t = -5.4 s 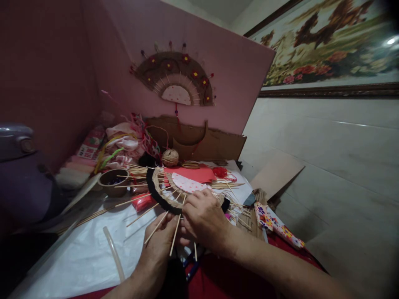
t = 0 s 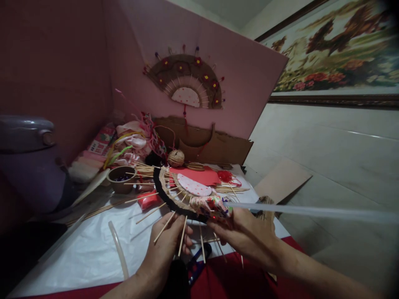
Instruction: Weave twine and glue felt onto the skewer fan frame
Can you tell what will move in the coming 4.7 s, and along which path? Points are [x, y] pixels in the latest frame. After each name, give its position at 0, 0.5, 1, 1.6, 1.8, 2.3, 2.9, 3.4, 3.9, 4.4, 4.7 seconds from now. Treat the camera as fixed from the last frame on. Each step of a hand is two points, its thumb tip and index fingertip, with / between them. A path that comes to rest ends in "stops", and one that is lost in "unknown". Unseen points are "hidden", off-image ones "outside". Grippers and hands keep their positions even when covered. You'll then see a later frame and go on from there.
skewer fan frame with twine and black trim: [190, 197] [193, 198] [196, 200] stops
floral hot glue gun: [212, 207] [227, 194] [233, 198] [230, 207] [226, 211] [226, 213] [220, 221] [218, 217] [212, 214] stops
right hand: [212, 222]/[222, 235] [217, 203]/[225, 224] [222, 205]/[227, 225] [221, 215]/[214, 214] [220, 225]/[213, 217] [220, 226]/[214, 220] [220, 229]/[228, 237] [217, 228]/[229, 235] [210, 225]/[212, 228] [209, 225]/[214, 228] [208, 225]/[218, 227]

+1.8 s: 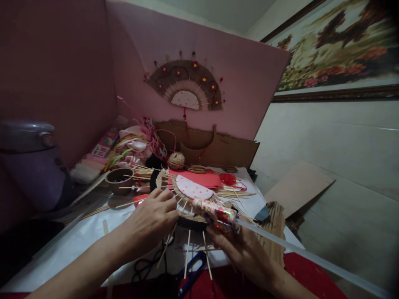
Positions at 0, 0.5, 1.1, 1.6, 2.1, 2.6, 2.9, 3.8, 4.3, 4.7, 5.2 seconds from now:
floral hot glue gun: [218, 214] [216, 217] [209, 226] [206, 221] [200, 217] [197, 216] [197, 217] [198, 215] [198, 217] [196, 218] [199, 216]
left hand: [179, 218]/[174, 224] [181, 222]/[175, 226] [179, 215]/[175, 222] [182, 216]/[179, 221] [182, 216]/[181, 219] stops
right hand: [212, 230]/[207, 222] [212, 232]/[206, 225] [210, 234]/[221, 245] [208, 233]/[221, 243] [202, 230]/[204, 233] [200, 230]/[206, 234] [199, 230]/[210, 233] [201, 230]/[206, 235] [201, 231]/[206, 234] [198, 232]/[208, 235] [201, 229]/[212, 235]

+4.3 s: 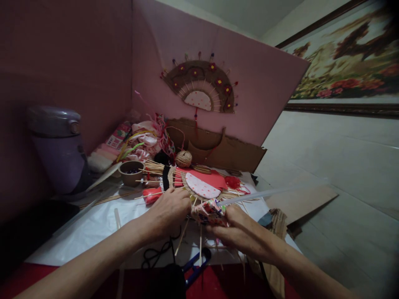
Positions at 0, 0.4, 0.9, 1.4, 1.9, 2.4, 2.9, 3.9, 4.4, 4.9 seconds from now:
floral hot glue gun: [209, 213] [209, 214] [211, 213] [232, 203] [283, 217] [299, 251] [281, 238] [286, 244] stops
left hand: [187, 210]/[189, 214] [186, 211]/[189, 214] [187, 212]/[189, 214] [188, 210]/[186, 215] [189, 206]/[185, 214] [189, 205]/[185, 214] [188, 206]/[185, 215] [187, 213]/[185, 220] [185, 198]/[186, 201] [179, 235]/[187, 236]
right hand: [209, 227]/[214, 231] [207, 228]/[216, 232] [210, 226]/[219, 232] [223, 212]/[240, 232] [276, 223]/[281, 235] [303, 259]/[297, 253] [286, 246]/[280, 232] [202, 225]/[192, 221] [197, 230]/[191, 221] [200, 227]/[190, 219]

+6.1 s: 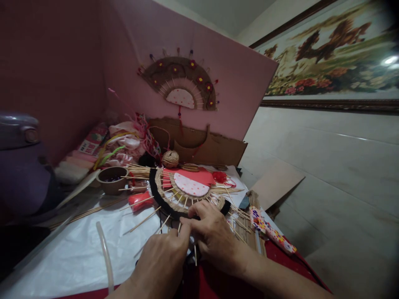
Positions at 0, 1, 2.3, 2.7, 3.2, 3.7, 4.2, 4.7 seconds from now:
skewer fan frame with twine and black trim: [188, 198] [187, 198] [186, 198] [188, 197] [188, 197] [188, 194] [181, 184] [179, 190]
left hand: [172, 244]/[184, 234] [174, 242]/[186, 243] [156, 207]/[152, 214] [153, 210]/[156, 214] [155, 208]/[155, 214] [157, 199]/[154, 210] [157, 198]/[153, 207] [156, 206]/[157, 213]
right hand: [190, 228]/[183, 227] [194, 219]/[182, 217] [213, 195]/[204, 189] [220, 194]/[213, 189] [224, 194]/[225, 193] [221, 190]/[220, 192] [212, 175]/[212, 174] [206, 173]/[204, 172]

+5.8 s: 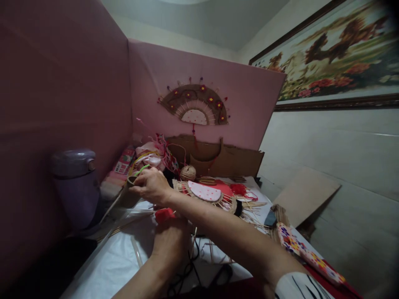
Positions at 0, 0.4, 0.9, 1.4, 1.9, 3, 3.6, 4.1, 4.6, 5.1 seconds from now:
skewer fan frame with twine and black trim: [203, 202] [200, 213] [209, 204] [210, 205] [205, 206] [211, 205] [209, 206] [199, 197] [195, 201] [194, 202]
small round brown bead cup: [131, 195] [132, 167] [221, 166] [231, 175] stops
left hand: [181, 231]/[185, 223] [185, 230]/[187, 227] [182, 226]/[186, 232] [184, 226]/[187, 231] [187, 224]/[186, 229] [187, 207]/[186, 216] [190, 207]/[192, 206] [185, 204]/[188, 198] [187, 214]/[194, 210] [186, 214]/[193, 210]
right hand: [130, 188]/[134, 188] [131, 162]/[135, 164] [218, 162]/[219, 165] [228, 173]/[229, 169] [212, 191]/[213, 194] [218, 230]/[215, 229] [225, 232]/[218, 231] [218, 224]/[214, 224] [204, 219]/[202, 218] [216, 205]/[211, 208]

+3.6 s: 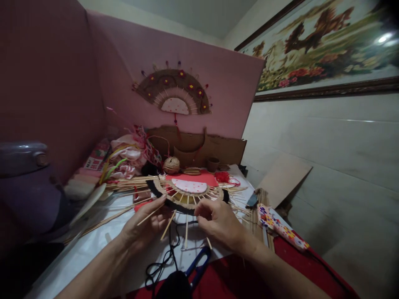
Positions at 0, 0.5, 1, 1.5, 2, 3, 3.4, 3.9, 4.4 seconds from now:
skewer fan frame with twine and black trim: [188, 195] [177, 187] [173, 192] stops
left hand: [168, 198]/[170, 198] [163, 196]/[166, 190] [164, 206]/[172, 200] [164, 206]/[171, 201] [170, 208]/[177, 204] unknown
right hand: [203, 219]/[197, 218] [196, 212]/[192, 212] [181, 209]/[180, 208] [195, 194]/[189, 197] [185, 208]/[183, 206] stops

